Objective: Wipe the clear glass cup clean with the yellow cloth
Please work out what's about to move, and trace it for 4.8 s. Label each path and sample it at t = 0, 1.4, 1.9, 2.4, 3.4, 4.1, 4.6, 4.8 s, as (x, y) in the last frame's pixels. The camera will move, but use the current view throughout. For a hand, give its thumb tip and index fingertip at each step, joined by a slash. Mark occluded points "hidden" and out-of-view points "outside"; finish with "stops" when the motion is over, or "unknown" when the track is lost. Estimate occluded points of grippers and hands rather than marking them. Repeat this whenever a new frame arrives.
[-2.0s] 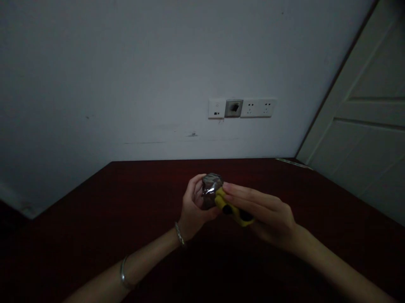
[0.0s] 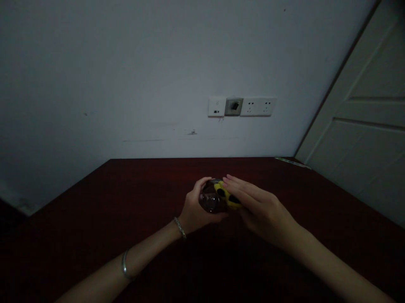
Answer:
clear glass cup: (213, 197) (213, 198) (214, 194) (218, 194) (219, 192) (222, 194) (221, 196) (222, 200)
yellow cloth with black trim: (228, 196) (229, 204) (235, 199) (241, 197) (235, 189) (241, 186) (240, 188) (241, 190)
left hand: (226, 216)/(211, 180) (231, 224)/(215, 180) (228, 217)/(211, 179) (225, 206)/(217, 181) (227, 196)/(220, 182) (229, 233)/(221, 177) (231, 225)/(220, 177) (230, 230)/(222, 179)
right hand: (243, 202)/(221, 187) (246, 210)/(223, 193) (247, 202)/(227, 187) (248, 204)/(234, 184) (221, 232)/(231, 170) (222, 214)/(235, 163) (233, 194)/(228, 169) (233, 197)/(229, 172)

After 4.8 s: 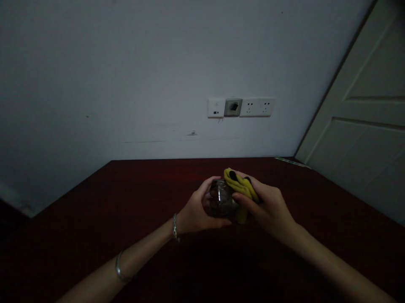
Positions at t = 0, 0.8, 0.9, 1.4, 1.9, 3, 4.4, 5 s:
yellow cloth with black trim: (241, 189) (238, 194) (235, 201) (244, 187) (239, 204) (246, 192) (241, 195) (228, 204)
left hand: (231, 229)/(223, 179) (236, 231)/(224, 182) (236, 229)/(224, 182) (235, 229)/(224, 181) (239, 229)/(226, 182) (235, 225)/(220, 181) (233, 221)/(219, 180) (232, 223)/(221, 181)
right hand: (234, 196)/(230, 171) (236, 202)/(225, 178) (236, 214)/(223, 189) (238, 191)/(229, 176) (239, 215)/(225, 193) (240, 190)/(231, 175) (239, 205)/(228, 182) (235, 208)/(218, 194)

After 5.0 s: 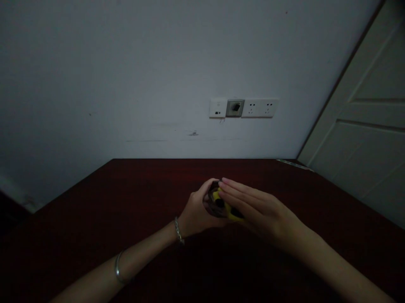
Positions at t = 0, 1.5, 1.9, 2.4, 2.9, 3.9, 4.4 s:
clear glass cup: (216, 200) (219, 193) (219, 192) (218, 192) (218, 191) (218, 193) (219, 196)
yellow cloth with black trim: (228, 206) (237, 197) (233, 201) (231, 204) (230, 208) (237, 198) (239, 194)
left hand: (231, 225)/(222, 182) (229, 215)/(219, 182) (229, 214)/(220, 181) (230, 213)/(221, 181) (230, 210)/(221, 184) (232, 216)/(218, 182) (231, 220)/(218, 183)
right hand: (235, 211)/(218, 195) (238, 204)/(229, 184) (234, 207)/(222, 187) (235, 211)/(222, 191) (234, 216)/(222, 195) (236, 206)/(226, 184) (238, 201)/(227, 182)

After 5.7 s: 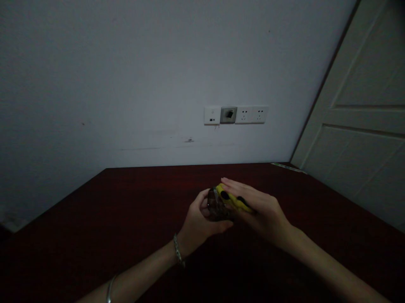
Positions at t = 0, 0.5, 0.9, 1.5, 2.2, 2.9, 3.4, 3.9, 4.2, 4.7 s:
clear glass cup: (219, 205) (222, 205) (221, 204) (224, 208) (220, 209) (226, 206) (223, 203) (228, 201) (223, 208) (224, 210)
yellow cloth with black trim: (234, 199) (240, 197) (242, 202) (244, 195) (235, 209) (243, 193) (236, 199) (244, 188) (239, 194) (241, 194)
left hand: (233, 227)/(218, 192) (235, 226)/(221, 195) (231, 221)/(221, 194) (235, 237)/(223, 192) (236, 236)/(222, 190) (235, 229)/(226, 193) (233, 210)/(226, 202) (239, 244)/(218, 183) (241, 244)/(223, 190) (240, 245)/(221, 188)
right hand: (232, 208)/(221, 189) (237, 207)/(228, 187) (238, 211)/(228, 191) (238, 195)/(230, 189) (237, 219)/(221, 196) (238, 220)/(234, 178) (221, 226)/(229, 179) (225, 215)/(233, 169) (225, 228)/(228, 172) (240, 201)/(228, 175)

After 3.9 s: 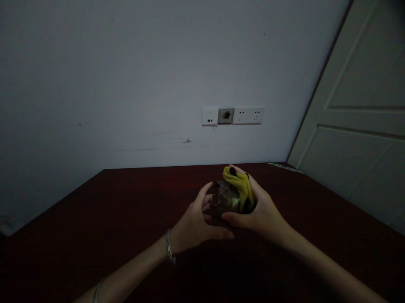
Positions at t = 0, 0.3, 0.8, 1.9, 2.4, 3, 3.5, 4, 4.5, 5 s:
clear glass cup: (225, 200) (220, 207) (221, 208) (218, 207) (214, 203) (216, 207) (219, 209) (213, 207) (207, 199) (209, 198)
yellow cloth with black trim: (240, 187) (234, 193) (237, 193) (235, 196) (234, 207) (235, 204) (237, 196) (224, 206) (215, 211) (219, 196)
left hand: (235, 241)/(215, 183) (236, 241)/(220, 190) (236, 242)/(217, 188) (235, 237)/(216, 188) (233, 231)/(214, 186) (237, 237)/(218, 187) (232, 237)/(216, 188) (227, 228)/(213, 185) (222, 219)/(207, 182) (223, 218)/(206, 181)
right hand: (222, 214)/(229, 169) (222, 226)/(224, 172) (235, 200)/(224, 175) (236, 202)/(223, 180) (239, 217)/(224, 195) (244, 213)/(226, 193) (232, 194)/(221, 178) (234, 210)/(209, 196) (225, 211)/(195, 208) (229, 199)/(202, 191)

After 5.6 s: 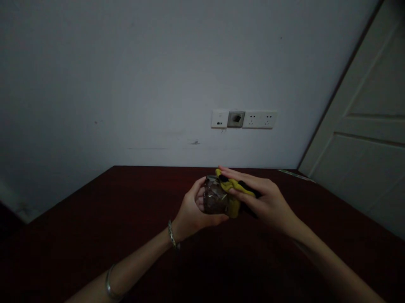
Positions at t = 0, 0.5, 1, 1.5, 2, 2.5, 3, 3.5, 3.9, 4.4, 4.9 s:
clear glass cup: (216, 195) (217, 197) (217, 199) (218, 200) (216, 198) (218, 198) (222, 205) (220, 204) (217, 198) stops
yellow cloth with black trim: (236, 190) (236, 191) (235, 199) (233, 209) (232, 214) (236, 191) (236, 195) (232, 204) (235, 214) (236, 200) (240, 193)
left hand: (229, 221)/(212, 180) (230, 224)/(212, 178) (231, 226)/(216, 182) (235, 226)/(221, 183) (232, 223)/(219, 185) (232, 222)/(215, 182) (236, 232)/(221, 185) (237, 230)/(223, 183) (232, 226)/(216, 180) (232, 223)/(215, 181) (232, 226)/(220, 185)
right hand: (232, 190)/(221, 170) (235, 195)/(220, 180) (239, 203)/(218, 191) (243, 209)/(216, 196) (242, 213)/(211, 202) (237, 193)/(219, 180) (242, 198)/(219, 185) (243, 206)/(214, 190) (246, 214)/(213, 201) (240, 204)/(217, 190) (241, 194)/(225, 179)

